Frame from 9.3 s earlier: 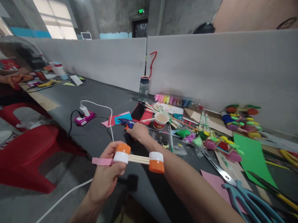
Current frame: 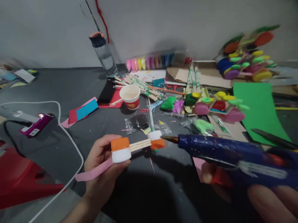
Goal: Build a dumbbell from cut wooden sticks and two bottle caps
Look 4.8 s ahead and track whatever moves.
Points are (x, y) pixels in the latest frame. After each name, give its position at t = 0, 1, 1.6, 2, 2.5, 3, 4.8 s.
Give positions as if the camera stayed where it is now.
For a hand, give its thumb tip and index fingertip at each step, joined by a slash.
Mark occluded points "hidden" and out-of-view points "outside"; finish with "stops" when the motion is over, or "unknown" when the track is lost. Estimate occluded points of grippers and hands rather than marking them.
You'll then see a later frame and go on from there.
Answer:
stick dumbbell with orange and white bottle caps: (139, 146) (56, 150) (190, 168) (184, 176) stops
pink paper strip: (95, 172) outside (114, 173) outside outside outside (222, 207)
left hand: (130, 154)/(119, 138) (5, 179)/outside (152, 155)/(155, 146) unknown

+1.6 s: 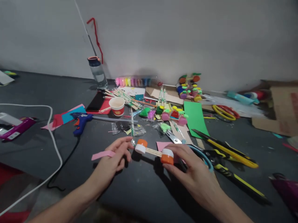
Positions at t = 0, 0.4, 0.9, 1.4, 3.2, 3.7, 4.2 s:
stick dumbbell with orange and white bottle caps: (154, 152) (151, 159) stops
pink paper strip: (103, 155) (134, 173) (174, 176) (168, 179) (164, 164) (155, 168) (155, 161)
left hand: (129, 140)/(133, 139) (166, 172)/(173, 191) (176, 204)/(168, 221) (156, 174)/(162, 183) unknown
right hand: (164, 160)/(162, 151) (169, 168)/(164, 161) (166, 181)/(169, 188) (178, 182)/(177, 177) (172, 171)/(166, 155) (162, 167)/(160, 171) (166, 167)/(160, 163)

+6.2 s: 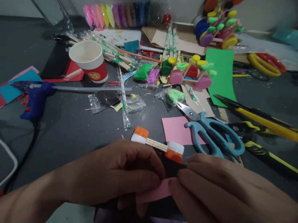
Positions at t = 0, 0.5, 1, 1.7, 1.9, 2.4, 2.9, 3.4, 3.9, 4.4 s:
stick dumbbell with orange and white bottle caps: (156, 145) (156, 145) (154, 143) (151, 142) (151, 141) (151, 141) (151, 141) (151, 141) (150, 141) (155, 143)
pink paper strip: (157, 192) (159, 144) (156, 143) (151, 143) (150, 143) (148, 142) (146, 141) (145, 141) (151, 144) (157, 147)
left hand: (164, 180)/(161, 187) (140, 135)/(142, 136) (142, 147)/(150, 138) (143, 140)/(151, 135) (142, 139)/(152, 134) (144, 139)/(151, 133) (145, 139)/(149, 140) (144, 139)/(150, 142) (145, 146)/(150, 134) (149, 141)/(151, 141)

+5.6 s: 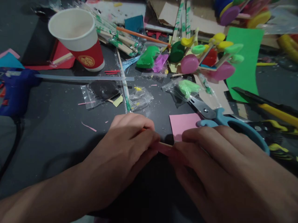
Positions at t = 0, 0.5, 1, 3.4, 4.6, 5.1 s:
stick dumbbell with orange and white bottle caps: (162, 144) (163, 144) (163, 144) hidden (154, 145) (150, 144)
pink paper strip: (166, 151) (170, 152) (171, 152) hidden (166, 149) (158, 145)
right hand: (176, 154)/(179, 157) (181, 155)/(183, 156) (183, 160)/(178, 157) unknown

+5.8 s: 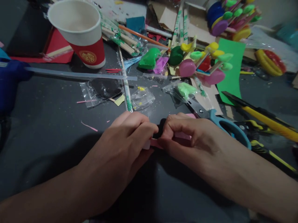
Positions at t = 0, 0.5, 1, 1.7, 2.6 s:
stick dumbbell with orange and white bottle caps: (152, 143) (152, 144) (150, 144) (154, 141) (160, 142)
pink paper strip: (157, 143) (157, 143) (156, 143) (176, 142) (165, 146)
left hand: (149, 143)/(158, 137) (151, 143)/(159, 139) (151, 142)/(160, 141) (154, 142)/(160, 141) (156, 141)/(157, 147)
right hand: (163, 138)/(167, 150) (167, 141)/(166, 150) (166, 141)/(164, 147) (164, 141)/(164, 142) (173, 139)/(178, 148)

